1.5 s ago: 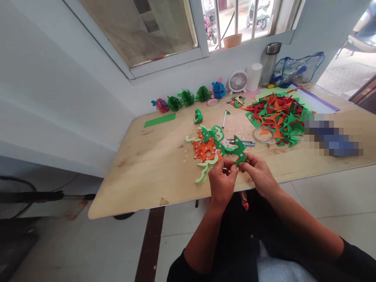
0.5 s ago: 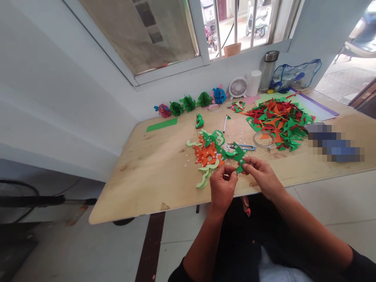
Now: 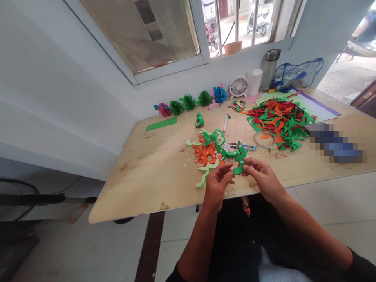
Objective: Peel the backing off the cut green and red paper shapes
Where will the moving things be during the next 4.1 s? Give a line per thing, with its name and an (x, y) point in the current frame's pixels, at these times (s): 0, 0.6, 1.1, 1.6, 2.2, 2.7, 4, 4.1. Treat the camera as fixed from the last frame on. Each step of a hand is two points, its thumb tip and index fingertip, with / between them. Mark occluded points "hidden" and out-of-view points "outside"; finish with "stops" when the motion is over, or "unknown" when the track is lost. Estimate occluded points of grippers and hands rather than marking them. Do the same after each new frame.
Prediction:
left hand: (235, 174)/(233, 167) (238, 165)/(237, 163) (233, 165)/(231, 162) (240, 167)/(240, 164) stops

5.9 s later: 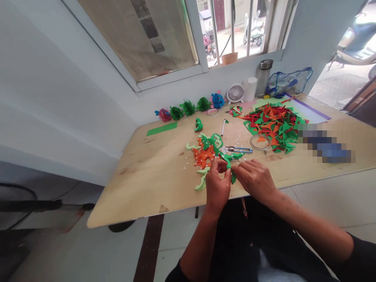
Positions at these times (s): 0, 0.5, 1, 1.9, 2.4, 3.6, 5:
green curved paper cutout: (231, 163) (228, 161) (226, 161) (223, 175) (224, 175) (227, 173) (230, 173)
left hand: (231, 170)/(230, 166) (229, 172)/(229, 168) (227, 171)/(226, 168) (225, 177)/(218, 174) (224, 179)/(218, 174) (227, 178)/(223, 174) (230, 178)/(224, 174)
right hand: (235, 170)/(235, 175) (233, 170)/(234, 178) (230, 170)/(231, 175) (231, 175)/(229, 180) (235, 178)/(231, 177) (230, 175)/(231, 176) (234, 173)/(235, 176)

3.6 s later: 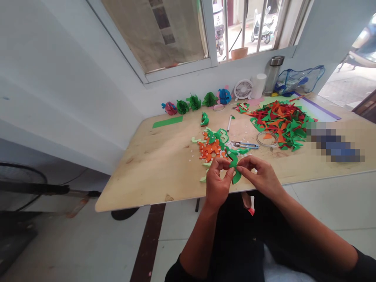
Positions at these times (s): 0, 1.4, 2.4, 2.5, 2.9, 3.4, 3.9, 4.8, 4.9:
green curved paper cutout: (234, 165) (237, 165) (235, 164) (236, 164) (234, 165) (237, 165) (240, 165) (242, 173) (241, 174)
left hand: (234, 169)/(230, 166) (237, 170)/(232, 166) (235, 168)/(229, 165) (235, 168)/(230, 166) (235, 169)/(232, 167) (237, 169)/(233, 166) (240, 169)/(236, 167) (235, 159)/(234, 153) (234, 160)/(233, 153)
right hand: (237, 167)/(237, 168) (242, 164)/(242, 168) (241, 168)/(239, 167) (238, 168)/(238, 168) (235, 168)/(238, 170) (239, 168)/(240, 171) (241, 160)/(240, 164) (237, 159)/(237, 167) (237, 160)/(236, 166)

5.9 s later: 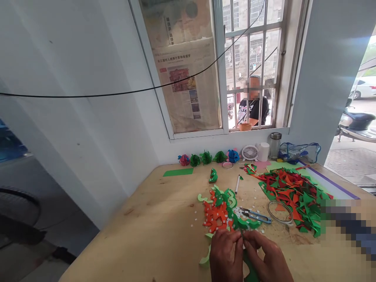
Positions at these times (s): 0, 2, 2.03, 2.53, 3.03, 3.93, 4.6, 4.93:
green curved paper cutout: (249, 265) (243, 249) (243, 249) hidden hidden (256, 255) stops
left hand: (236, 239)/(243, 238) (242, 242)/(238, 250) (242, 241)/(238, 250) unknown

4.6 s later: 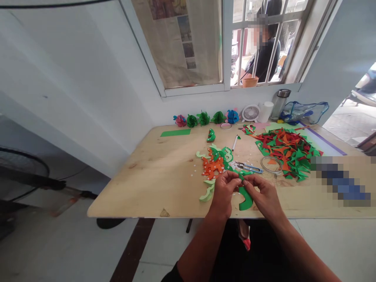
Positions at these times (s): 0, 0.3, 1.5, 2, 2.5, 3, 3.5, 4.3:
green curved paper cutout: (246, 195) (245, 196) (241, 191) (241, 190) (244, 184) (241, 188) (241, 190) (250, 188)
left hand: (242, 181)/(238, 179) (243, 180)/(239, 178) (243, 190)/(238, 186) (241, 194)/(241, 190) (247, 194)/(244, 186) (242, 185)/(239, 187) (240, 190)/(239, 190) (229, 176)/(230, 175)
right hand: (243, 182)/(241, 185) (242, 182)/(240, 185) (243, 183)/(240, 184) (242, 185)/(241, 185) (246, 180)/(246, 181) (243, 184)/(242, 182) (240, 187)/(240, 187) (250, 182)/(250, 184)

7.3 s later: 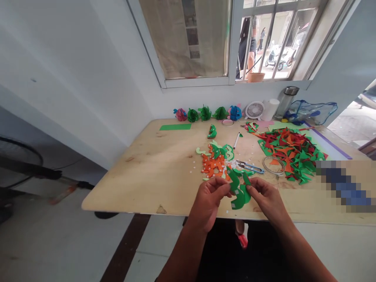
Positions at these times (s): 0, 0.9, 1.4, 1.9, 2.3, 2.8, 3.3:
green curved paper cutout: (236, 188) (244, 189) stops
left hand: (235, 185)/(232, 189) (246, 187)/(244, 191) (246, 188)/(243, 192) (247, 188)/(244, 193) (249, 188)/(245, 191) (247, 189)/(243, 192) (244, 190)/(244, 186)

